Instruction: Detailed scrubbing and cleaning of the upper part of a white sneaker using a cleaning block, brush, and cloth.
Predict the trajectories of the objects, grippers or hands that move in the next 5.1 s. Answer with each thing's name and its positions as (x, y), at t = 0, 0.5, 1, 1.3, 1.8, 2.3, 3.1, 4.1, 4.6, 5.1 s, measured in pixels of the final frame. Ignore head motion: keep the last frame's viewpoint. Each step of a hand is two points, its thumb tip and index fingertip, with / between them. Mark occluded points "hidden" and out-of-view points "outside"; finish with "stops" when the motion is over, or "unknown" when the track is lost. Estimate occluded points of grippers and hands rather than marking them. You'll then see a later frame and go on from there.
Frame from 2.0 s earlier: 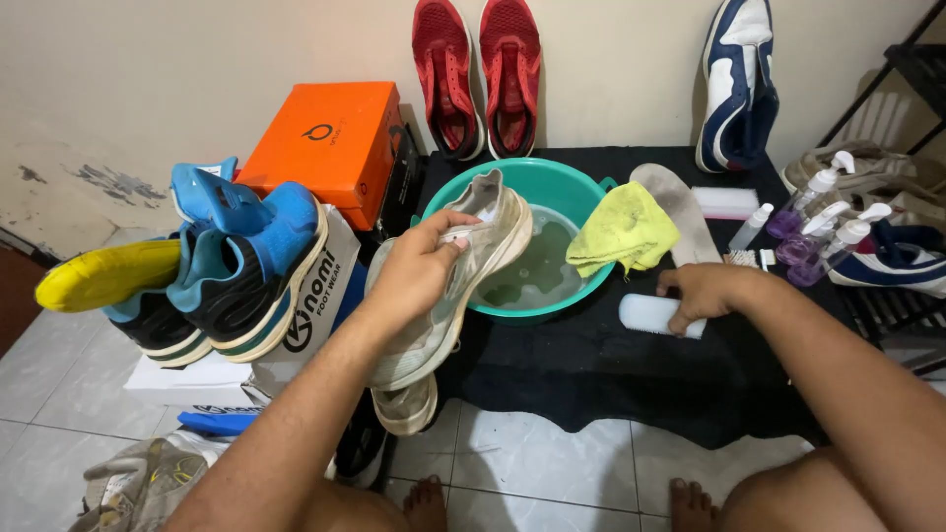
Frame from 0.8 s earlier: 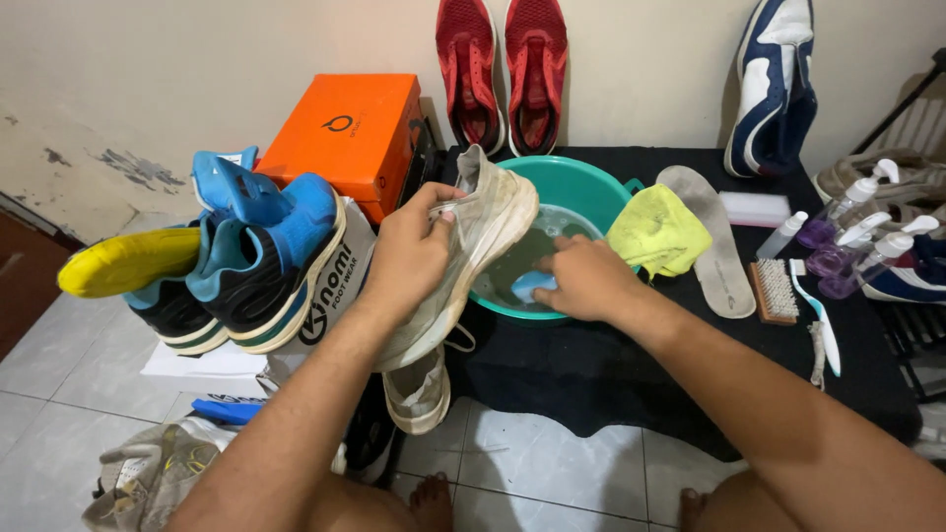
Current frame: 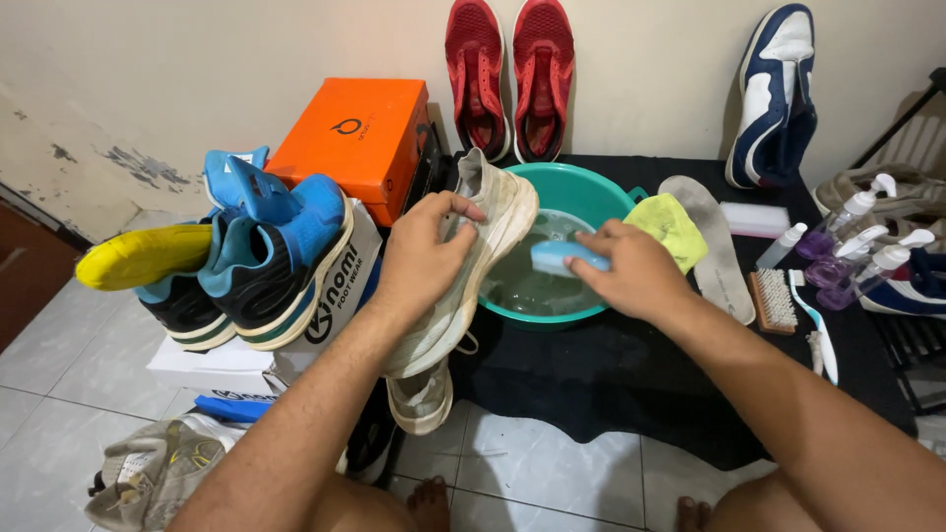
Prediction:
dirty white sneaker: (464, 266) (462, 266) (466, 264) (467, 269) (474, 290) (474, 289) (475, 285) (475, 277) (470, 279) (466, 276)
light blue scrub brush: (571, 260) (612, 197) (589, 238) (608, 231) (602, 239) (572, 257) (561, 281) (577, 240) (562, 257) (553, 254)
left hand: (465, 226)/(480, 218) (456, 227)/(454, 186) (462, 234)/(472, 209) (480, 239)/(481, 215) (504, 265)/(516, 251) (507, 274)/(524, 248) (506, 253)/(512, 236) (497, 250)/(505, 233) stops
right hand: (572, 264)/(577, 242) (627, 211)/(640, 165) (603, 245)/(597, 212) (623, 230)/(624, 206) (601, 272)/(609, 212) (568, 285)/(570, 218) (556, 311)/(555, 244) (575, 265)/(573, 206) (557, 285)/(558, 223) (550, 279)/(544, 220)

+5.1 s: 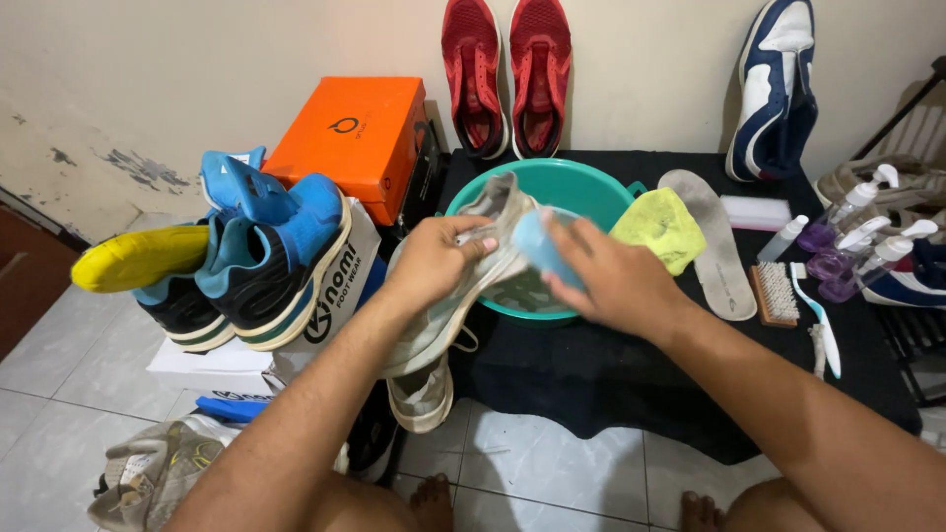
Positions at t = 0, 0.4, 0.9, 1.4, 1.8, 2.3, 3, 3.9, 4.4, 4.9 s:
light blue scrub brush: (551, 251) (565, 228) (559, 235) (562, 245) (561, 240) (539, 256) (533, 259) (522, 278) (532, 248) (517, 268)
left hand: (489, 244)/(500, 227) (488, 236)/(498, 223) (502, 242)/(509, 230) (500, 241)/(514, 217) (496, 242)/(512, 218) (490, 234)/(504, 212) (489, 230)/(500, 208) (487, 231)/(502, 210) (484, 226)/(496, 203) (478, 222)/(490, 199)
right hand: (549, 277)/(542, 217) (561, 253)/(561, 189) (552, 240)/(572, 194) (552, 261)/(577, 210) (551, 261)/(571, 201) (534, 281)/(541, 217) (531, 283)/(530, 228) (523, 302)/(501, 249) (532, 269)/(522, 211) (516, 293)/(503, 237)

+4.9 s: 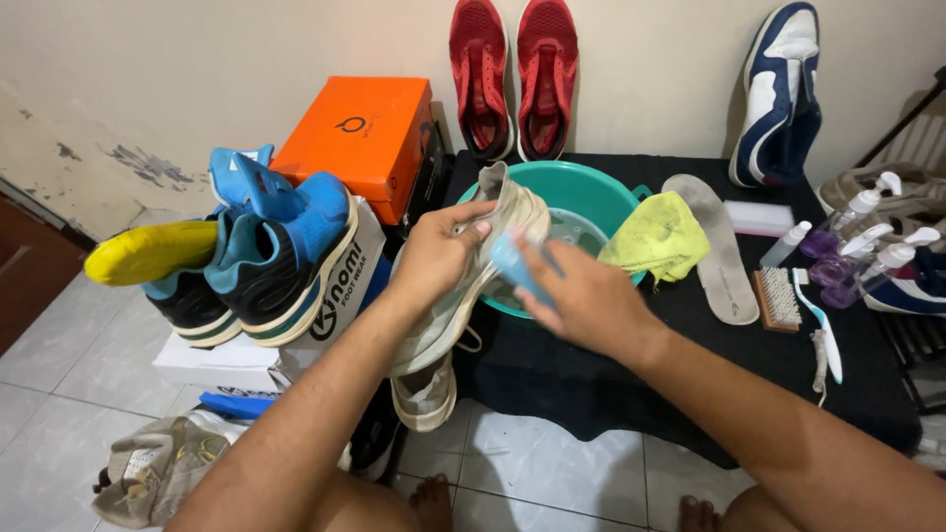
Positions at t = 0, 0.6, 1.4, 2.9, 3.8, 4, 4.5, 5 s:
dirty white sneaker: (467, 270) (469, 273) (471, 271) (474, 276) (472, 287) (472, 283) (470, 282) (480, 287)
light blue scrub brush: (523, 269) (527, 257) (542, 257) (564, 244) (687, 332) (692, 332) (696, 326) (696, 326)
yellow-green cloth: (658, 236) (658, 236) (658, 236) (658, 236) (658, 236) (658, 236) (657, 240) (627, 200)
left hand: (485, 222)/(497, 201) (491, 229)/(506, 209) (491, 229)/(506, 209) (499, 237)/(517, 216) (508, 250)/(527, 231) (508, 250)/(525, 230) (506, 248)/(523, 230) (520, 258)/(537, 241)
right hand: (522, 294)/(511, 238) (525, 283)/(514, 226) (538, 282)/(532, 230) (549, 268)/(544, 201) (672, 306)/(663, 320) (676, 307)/(677, 316) (655, 245)/(695, 204) (612, 223)/(606, 165)

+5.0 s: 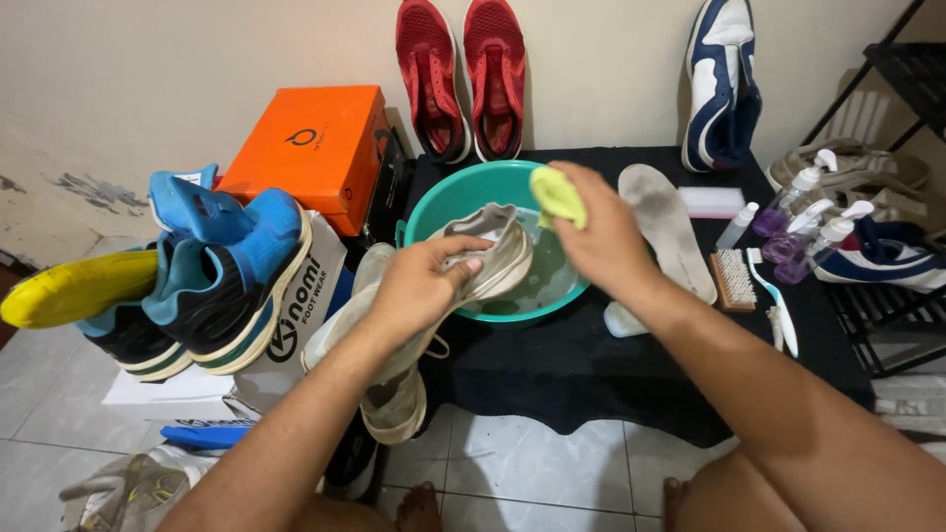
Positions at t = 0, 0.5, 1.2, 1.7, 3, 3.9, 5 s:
yellow-green cloth: (559, 197) (505, 230) (469, 288) (480, 262) (488, 258) (479, 245) (467, 273)
left hand: (472, 260)/(489, 242) (470, 249)/(484, 231) (450, 233)/(465, 219) (439, 226)/(453, 214) (434, 224)/(442, 195) (452, 263)/(452, 201) (455, 242)/(469, 211)
right hand: (562, 218)/(551, 162) (515, 255)/(515, 203) (458, 322)/(440, 290) (501, 268)/(490, 245) (495, 268)/(486, 241) (481, 249)/(477, 242) (461, 305)/(463, 294)

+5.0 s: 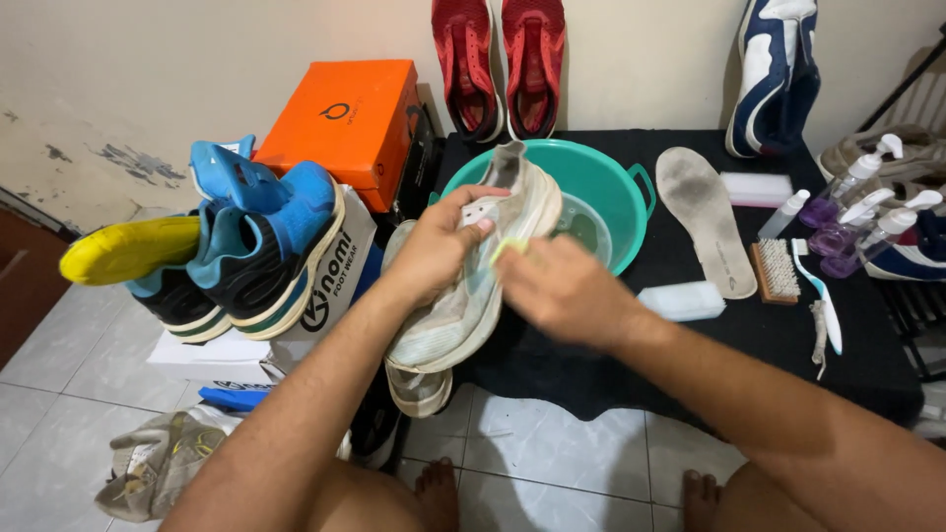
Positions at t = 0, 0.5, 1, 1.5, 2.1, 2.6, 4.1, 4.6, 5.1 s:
dirty white sneaker: (473, 263) (479, 258) (473, 252) (493, 259) (490, 260) (495, 274) (501, 254) (481, 211) (501, 205)
yellow-green cloth: (511, 248) (494, 268) (608, 198) (625, 233) (618, 227) (591, 225) (623, 252) (642, 278) (605, 335)
left hand: (491, 219)/(506, 189) (484, 224)/(504, 197) (461, 219)/(483, 191) (476, 226)/(505, 200) (475, 232)/(505, 204) (531, 257)/(533, 224) (493, 245)/(517, 215) (504, 225)/(519, 229) (478, 211)/(484, 228)
right hand: (497, 283)/(499, 272) (487, 298)/(488, 285) (621, 176)/(623, 150) (621, 207)/(616, 187) (616, 201)/(609, 177) (585, 227)/(570, 207) (608, 214)/(608, 208) (608, 213)/(583, 221) (553, 260)/(548, 290)

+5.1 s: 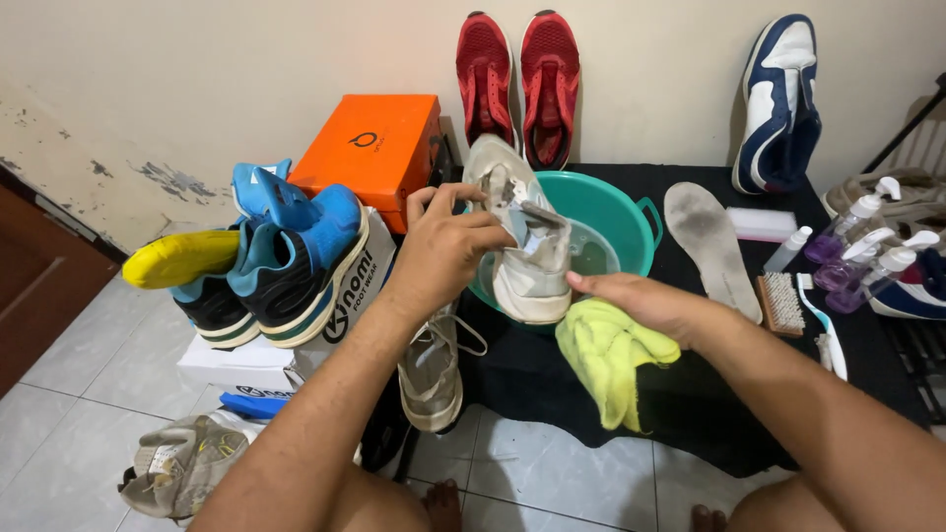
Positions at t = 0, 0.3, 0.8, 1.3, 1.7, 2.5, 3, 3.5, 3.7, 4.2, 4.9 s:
dirty white sneaker: (517, 231) (505, 239) (498, 244) stops
yellow-green cloth: (612, 356) (584, 358) (573, 362) (634, 319) (649, 312) (679, 223) (656, 250) (657, 251) (660, 252) (639, 250) (645, 250)
left hand: (496, 236)/(500, 251) (484, 236)/(482, 249) (458, 261)/(483, 268) (506, 268)/(505, 276) (500, 279)/(503, 275) (521, 302)/(519, 264) (524, 298)/(521, 275) (492, 265)/(510, 259) (486, 263)/(507, 257) (492, 268)/(513, 256) (494, 267)/(510, 265)
right hand: (564, 283)/(559, 312) (542, 285)/(537, 307) (532, 302)/(534, 321) (601, 269)/(594, 265) (639, 291)/(618, 262) (703, 203)/(709, 184) (667, 258)/(665, 228) (673, 253)/(684, 204) (674, 256)/(680, 208) (649, 257)/(643, 223) (709, 323)/(725, 326)

